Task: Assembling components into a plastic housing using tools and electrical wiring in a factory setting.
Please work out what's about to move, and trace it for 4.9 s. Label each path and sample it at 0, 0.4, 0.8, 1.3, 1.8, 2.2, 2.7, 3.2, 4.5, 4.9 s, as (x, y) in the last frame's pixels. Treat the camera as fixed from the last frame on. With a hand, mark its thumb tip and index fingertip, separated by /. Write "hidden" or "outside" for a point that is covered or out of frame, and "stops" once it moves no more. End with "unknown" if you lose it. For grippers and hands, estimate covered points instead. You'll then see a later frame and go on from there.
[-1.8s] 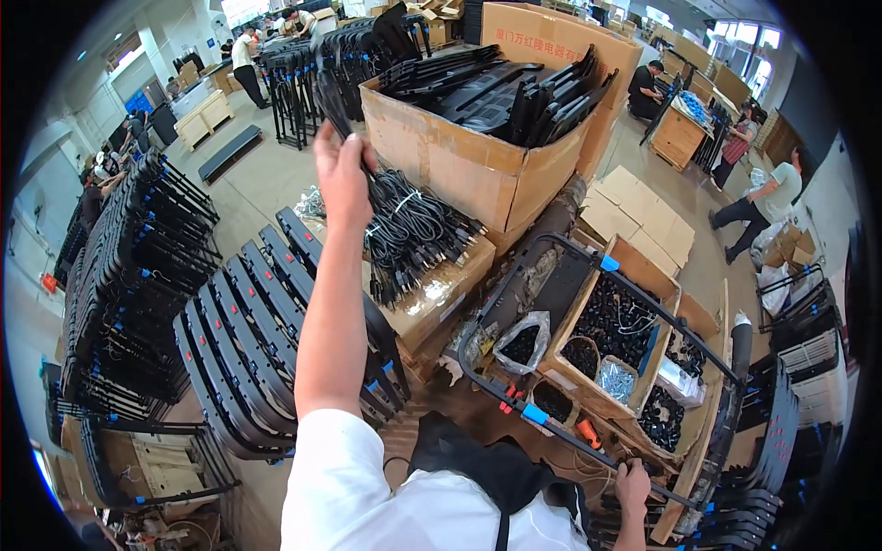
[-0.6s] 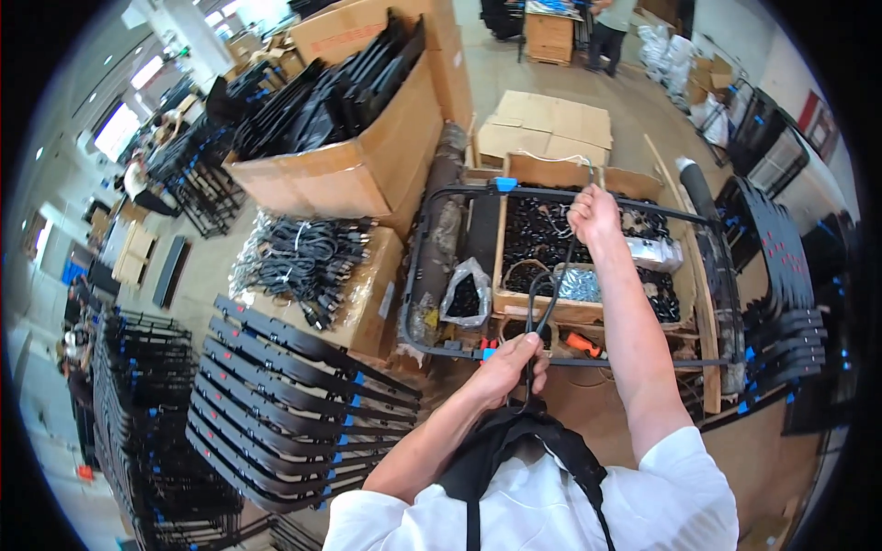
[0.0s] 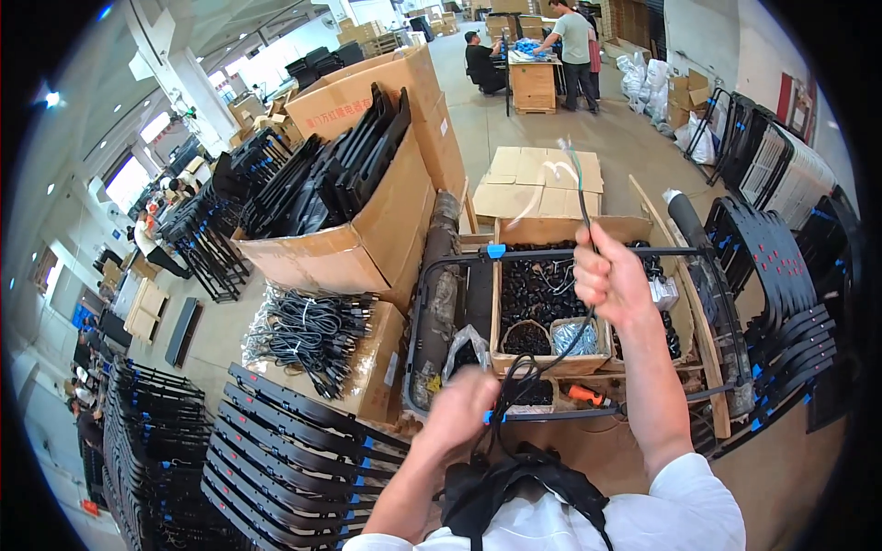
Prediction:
black power cord with exposed wire ends: (531, 372) (548, 355) (552, 380) (495, 434) (409, 480) (439, 442) (463, 466) (453, 459) (457, 455) (458, 450)
left hand: (489, 384)/(490, 379) (511, 294)/(504, 261) (491, 321)/(514, 318) (442, 397)/(452, 400) (282, 410)/(301, 409) (363, 395)/(378, 398) (451, 444)/(459, 449) (450, 441)/(466, 437) stops
right hand: (597, 226)/(582, 238) (578, 330)/(573, 364) (576, 375)/(580, 408) (504, 414)/(488, 447) (461, 513)/(463, 517) (480, 462)/(482, 451) (459, 477)/(467, 470) (462, 451)/(455, 468) (467, 446)/(465, 455) (467, 445)/(466, 455)

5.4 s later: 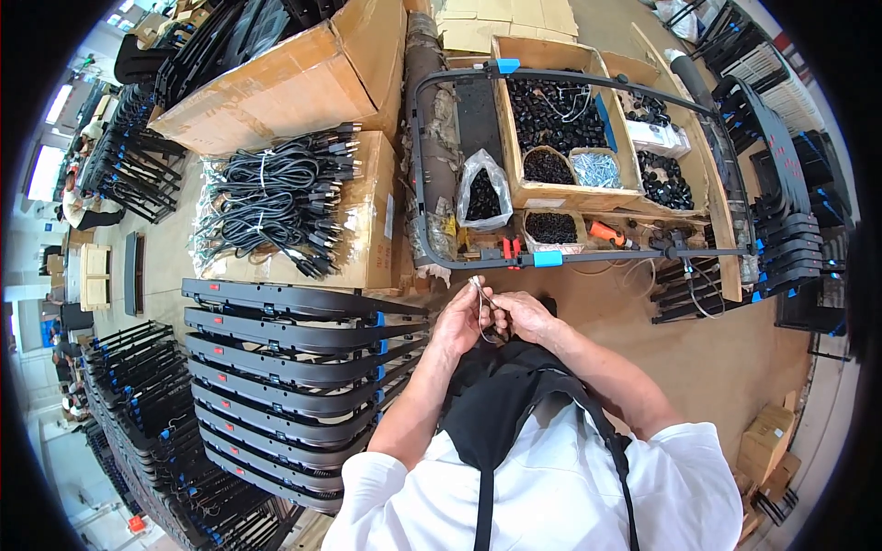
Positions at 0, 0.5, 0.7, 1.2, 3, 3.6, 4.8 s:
black power cord with exposed wire ends: (488, 314) (482, 301) (481, 299) (480, 301) (474, 289) (478, 292) (461, 241)
left hand: (470, 286)/(483, 281) (470, 282)/(480, 279) (470, 283)/(478, 281) (471, 282)/(479, 283) (435, 320)/(435, 314) (476, 329)/(478, 336) (471, 292)/(477, 289)
right hand: (492, 297)/(491, 309) (492, 291)/(485, 301) (491, 290)/(484, 300) (488, 292)/(487, 302) (473, 282)/(473, 289) (498, 309)/(498, 315) (454, 210)/(467, 225)

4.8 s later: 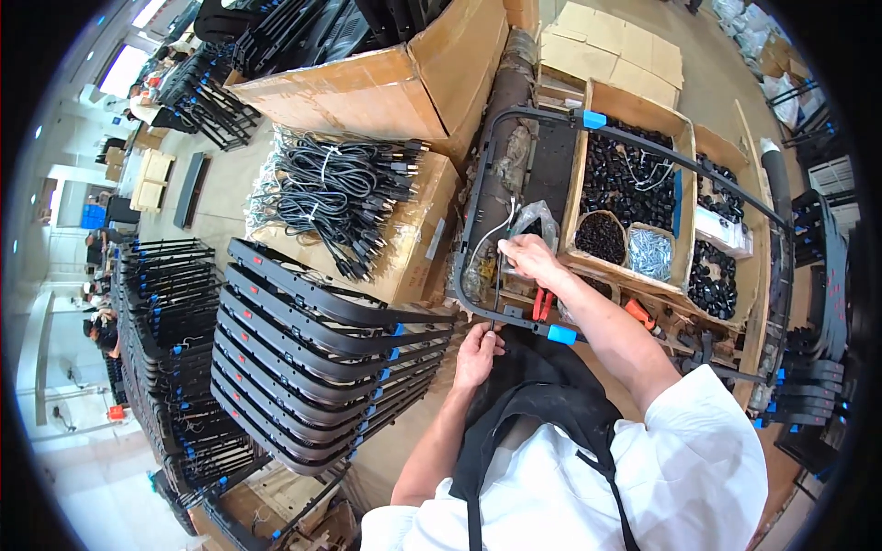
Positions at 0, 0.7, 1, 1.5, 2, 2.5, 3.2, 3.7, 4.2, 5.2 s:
small black plastic cord clip: hidden hidden hidden hidden (529, 251) (480, 332) (481, 329) (512, 347) (499, 320) hidden
right hand: (499, 252)/(508, 269) (498, 235)/(499, 244) (531, 252)/(531, 252) (527, 258)/(530, 256) (530, 254)/(533, 250) (481, 344)/(478, 332) (489, 336)/(486, 330) (518, 347)/(514, 345) (503, 319)/(494, 318) (493, 328)/(493, 323)

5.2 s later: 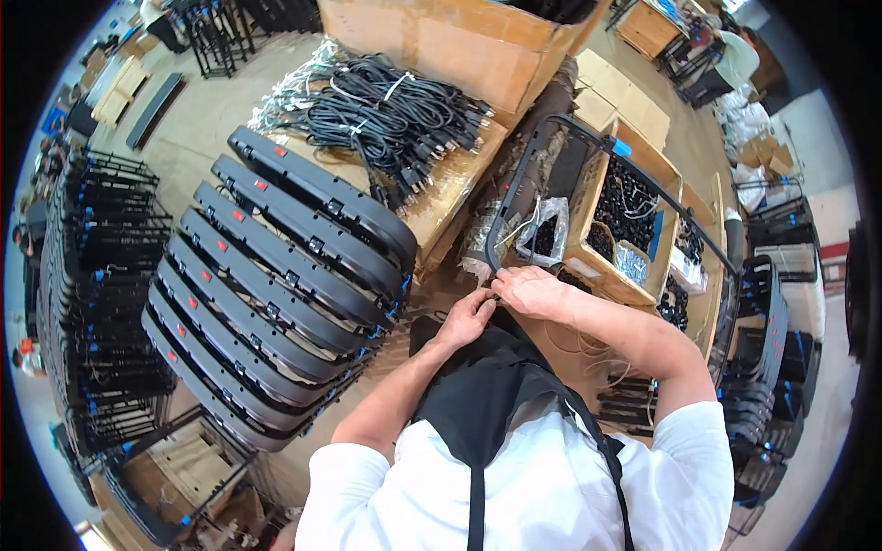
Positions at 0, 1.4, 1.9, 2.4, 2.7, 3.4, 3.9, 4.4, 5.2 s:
black power cord with exposed wire ends: (515, 248) (512, 274) (532, 268) (523, 267) (525, 266) (523, 264) (519, 263) (542, 240) (542, 240)
red-handled pliers: (538, 287) (538, 287) (536, 285) (520, 330) (514, 324) (511, 324) (509, 330) (516, 335) (494, 320)
black rectangular frame with blue clips: (620, 241) (620, 241) (620, 241) (620, 241) (620, 241) (620, 241) (620, 241) (623, 265) (624, 257)
left hand: (492, 301)/(495, 293) (492, 301)/(494, 306) (505, 304)/(507, 310) (502, 296)/(506, 303) (502, 295)/(506, 302) (500, 293)/(501, 303) (491, 291)/(495, 296) (501, 262)/(490, 262) (530, 255)/(514, 254)
right hand: (507, 298)/(505, 294) (512, 340)/(515, 325) (532, 291)/(536, 299) (512, 353)/(522, 339) (505, 349)/(522, 324) (499, 355)/(523, 315) (487, 358)/(520, 314) (494, 358)/(520, 311) (473, 336)/(511, 304)

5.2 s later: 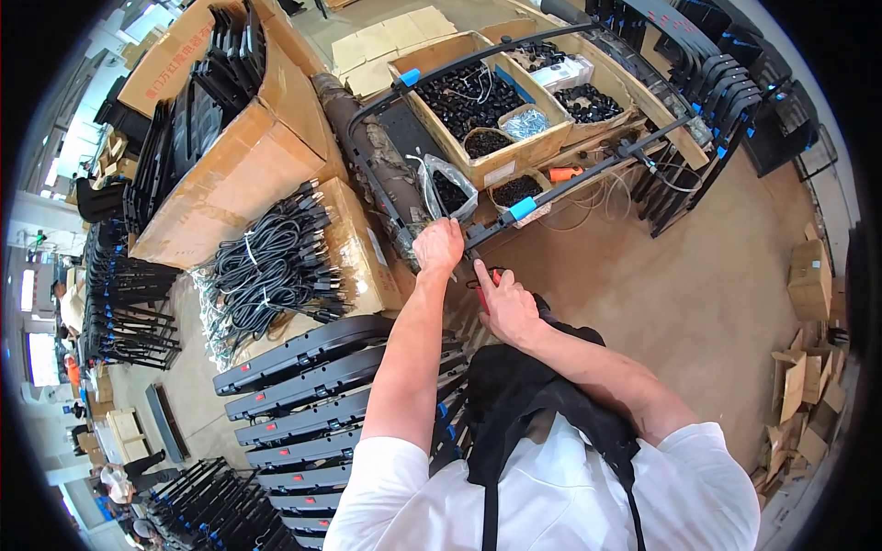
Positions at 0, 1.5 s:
red-handled pliers: (482, 289) (496, 247)
right hand: (490, 312)/(483, 263) (493, 241)/(494, 236)

